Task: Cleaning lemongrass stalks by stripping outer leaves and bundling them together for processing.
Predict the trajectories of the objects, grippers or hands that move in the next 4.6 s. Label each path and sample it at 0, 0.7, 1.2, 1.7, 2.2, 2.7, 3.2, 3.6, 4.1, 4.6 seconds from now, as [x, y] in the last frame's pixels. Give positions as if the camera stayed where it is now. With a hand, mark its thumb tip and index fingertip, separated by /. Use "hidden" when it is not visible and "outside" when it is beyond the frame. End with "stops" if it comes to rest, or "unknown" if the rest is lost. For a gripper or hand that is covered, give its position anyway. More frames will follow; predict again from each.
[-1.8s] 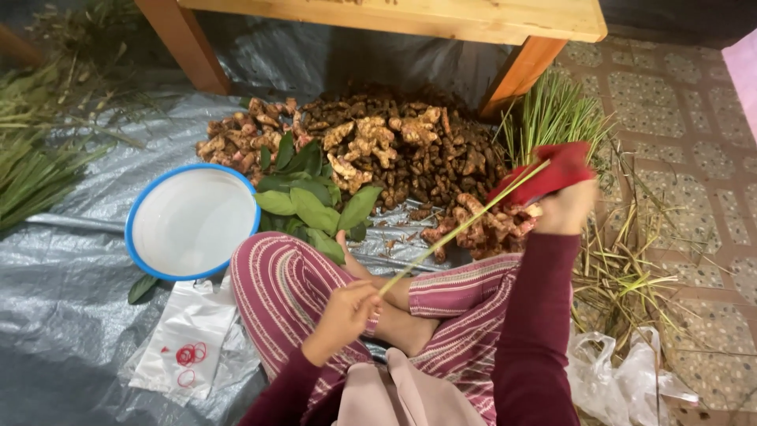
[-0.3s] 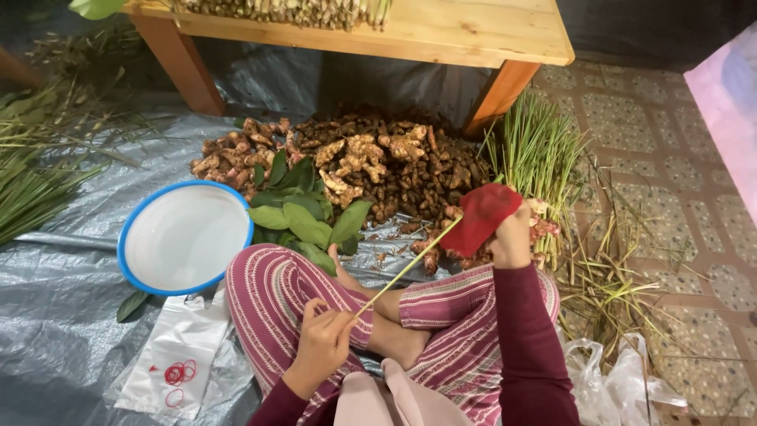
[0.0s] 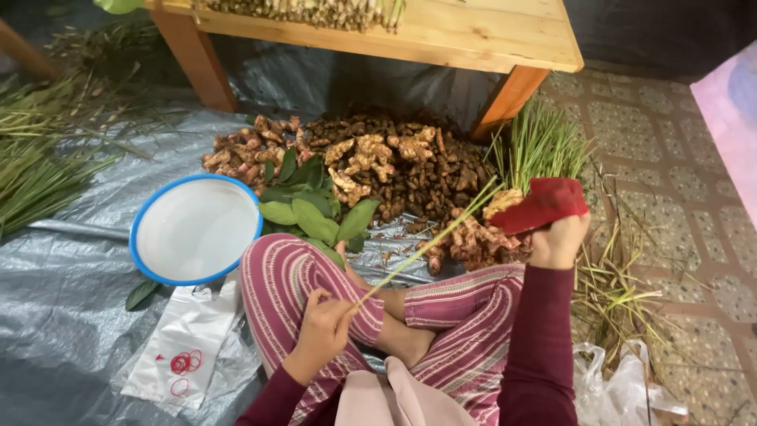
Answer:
red cloth: [544, 204] [420, 252] [418, 114] [401, 43] [551, 115] [698, 246] [606, 266] [561, 269] [555, 270] [610, 237]
thin lemongrass stalk: [426, 248] [435, 130] [416, 26] outside hidden hidden hidden hidden hidden hidden
left hand: [352, 308]/[357, 308] [407, 225]/[412, 233] [367, 200]/[375, 198] [364, 198]/[369, 196] [358, 206]/[372, 209] [410, 279]/[391, 293] [410, 280]/[398, 288] [408, 283]/[403, 284] [404, 284]/[399, 285] [416, 278]/[413, 280]
right hand: [558, 187]/[555, 187] [401, 246]/[405, 247] [410, 100]/[415, 110] [409, 48]/[413, 46] [592, 109]/[573, 91] outside/[738, 233] [640, 264]/[631, 260] [568, 256]/[558, 268] [559, 255]/[551, 266] [627, 221]/[606, 231]

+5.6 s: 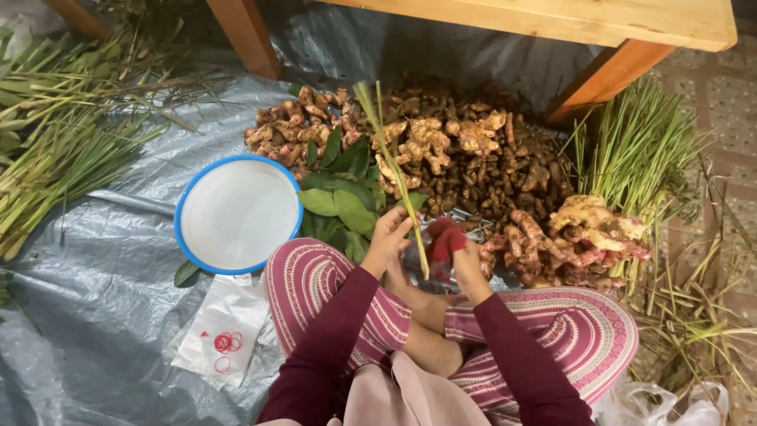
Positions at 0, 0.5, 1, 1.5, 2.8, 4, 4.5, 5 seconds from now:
red cloth: [446, 241] [464, 231] [463, 234] [431, 255] [477, 247] [462, 252] [452, 263] [459, 272]
lemongrass stalk with forked leaves: [396, 178] [458, 204] [429, 167] [418, 142] [433, 127] [467, 143] [445, 141] [422, 119]
left hand: [411, 218]/[415, 212] [443, 248]/[444, 241] [425, 208]/[428, 208] [425, 193]/[428, 190] [440, 180]/[442, 178] [464, 203]/[461, 196] [455, 194]/[460, 205] [432, 166]/[439, 166]
right hand: [458, 222]/[440, 246] [458, 220]/[459, 229] [480, 205]/[458, 236] [431, 253]/[427, 259] [477, 231]/[459, 251] [462, 240]/[450, 237] [453, 247]/[444, 261] [457, 256]/[447, 271]

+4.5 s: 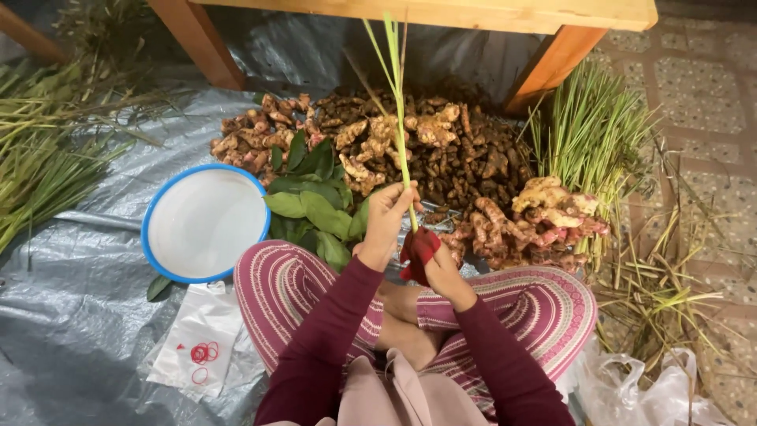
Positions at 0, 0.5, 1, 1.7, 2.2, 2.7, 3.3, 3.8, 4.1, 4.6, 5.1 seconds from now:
red cloth: [419, 252] [427, 261] [428, 242] [430, 241] [441, 237] [452, 234] [459, 233] [477, 225] [425, 249] [460, 230] [476, 223]
lemongrass stalk with forked leaves: [401, 136] [379, 118] [417, 140] [393, 121] [473, 153] [508, 185] [493, 194] [485, 209] [466, 190] [473, 208] [482, 215]
left hand: [415, 186]/[421, 196] [393, 161]/[400, 162] [426, 191]/[431, 198] [399, 165]/[409, 169] [421, 204]/[431, 197] [418, 239]/[423, 242] [420, 260]/[422, 271] [409, 275]/[410, 280] [407, 256]/[407, 250] [403, 277]/[402, 278] [395, 283]/[407, 287]
right hand: [418, 237]/[411, 251] [423, 246]/[416, 261] [425, 234]/[418, 241] [422, 241]/[422, 234] [433, 227]/[434, 236] [441, 228]/[445, 227] [459, 215]/[456, 225] [490, 205]/[474, 223] [406, 249]/[419, 249] [461, 214]/[458, 222] [486, 213]/[484, 220]

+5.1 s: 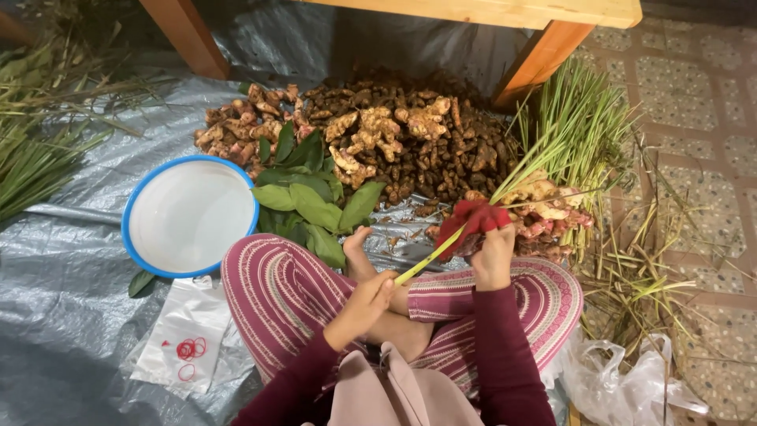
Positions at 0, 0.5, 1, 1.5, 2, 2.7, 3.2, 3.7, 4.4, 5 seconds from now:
red cloth: [472, 221] [431, 242] [464, 227] [469, 222] [445, 236] [467, 232] [480, 229] [526, 222] [510, 225] [478, 234]
lemongrass stalk with forked leaves: [478, 213] [464, 183] [466, 203] [477, 218] [467, 196] [470, 229] [475, 236] [475, 263] [431, 187] [487, 205]
left hand: [391, 282]/[402, 286] [400, 268]/[403, 263] [399, 280]/[401, 289] [397, 282]/[400, 284] [400, 273]/[403, 275] [398, 297]/[402, 296] [402, 308]/[404, 306] [386, 331]/[392, 326] [367, 277]/[372, 275] [401, 280]/[408, 281]
right hand: [482, 212]/[480, 219] [409, 242]/[418, 242] [456, 213]/[465, 236] [492, 202]/[478, 201] [438, 227]/[437, 221] [482, 222]/[478, 223] [495, 217]/[493, 216] [547, 207]/[545, 202] [568, 226]/[551, 210] [497, 242]/[481, 220]

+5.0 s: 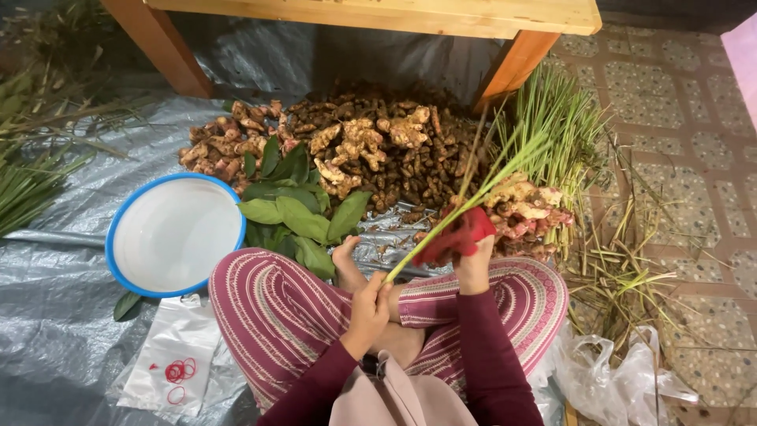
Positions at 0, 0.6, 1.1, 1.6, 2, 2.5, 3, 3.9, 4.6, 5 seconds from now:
red cloth: [459, 235] [455, 235] [468, 234] [473, 231] [502, 226] [527, 218] [454, 233] [483, 224] [536, 227] [438, 231]
lemongrass stalk with forked leaves: [466, 207] [466, 225] [462, 220] [463, 229] [459, 255] [424, 238] [449, 224] [446, 251] [420, 263] [404, 162]
left hand: [387, 284]/[395, 286] [391, 288]/[398, 292] [388, 290]/[391, 283] [392, 303]/[397, 296] [380, 320]/[383, 319] [357, 313]/[364, 314] [383, 305]/[386, 308] [374, 323]/[378, 319] [350, 332]/[356, 332] [367, 263]/[374, 268]
right hand: [477, 242]/[462, 222] [487, 225]/[476, 217] [465, 229]/[471, 230] [485, 220]/[486, 218] [524, 213]/[520, 207] [548, 200]/[542, 197] [452, 232]/[453, 219] [491, 216]/[497, 213] [562, 214]/[556, 206] [446, 221]/[442, 216]

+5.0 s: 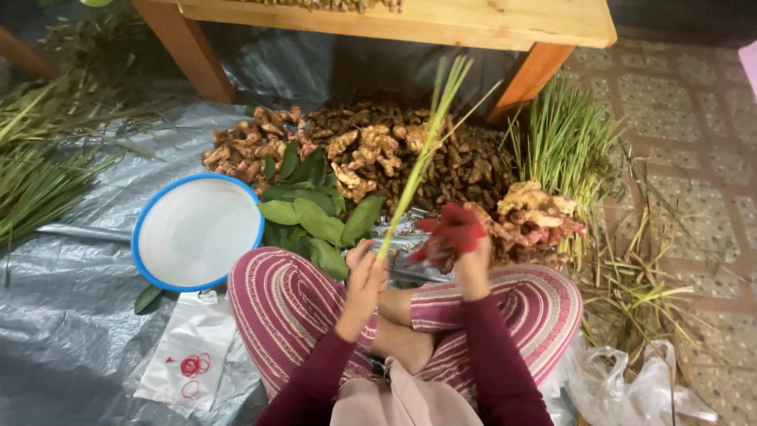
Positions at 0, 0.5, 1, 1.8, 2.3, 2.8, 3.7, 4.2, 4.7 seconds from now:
red cloth: [453, 232] [455, 237] [468, 232] [541, 229] [473, 234] [457, 235] [416, 252] [428, 217] [404, 30]
lemongrass stalk with forked leaves: [421, 163] [477, 201] [465, 231] [480, 275] [424, 150] [497, 186] [471, 153] [470, 105] outside
left hand: [382, 261]/[389, 266] [422, 280]/[425, 291] [413, 306]/[420, 302] [397, 341]/[399, 346] [392, 243]/[396, 258] [412, 275]/[422, 291] [398, 255]/[399, 269] [391, 239]/[403, 254] [387, 248]/[387, 250]
right hand: [461, 222]/[457, 217] [472, 217]/[443, 230] [486, 215]/[464, 217] [573, 212]/[559, 212] [502, 212]/[476, 212] [474, 215]/[445, 222] [408, 252]/[406, 258] [417, 203]/[416, 217] [411, 13]/[401, 9]

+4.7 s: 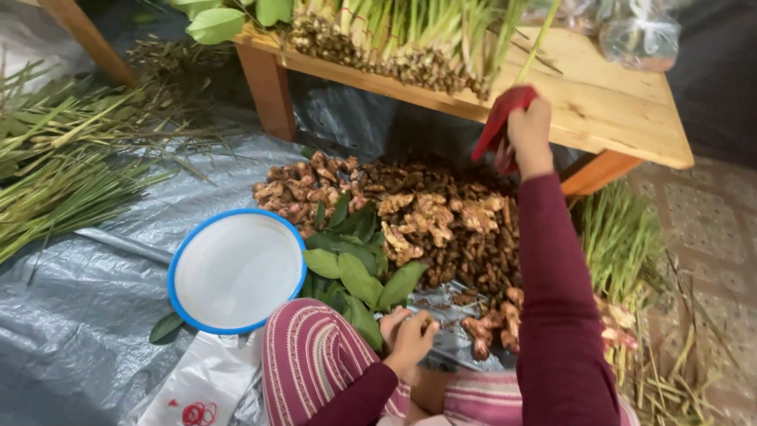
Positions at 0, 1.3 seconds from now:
red cloth: [504, 117] [736, 346]
left hand: [434, 324]/[433, 326] [426, 311]/[425, 317]
right hand: [516, 104]/[506, 98] outside

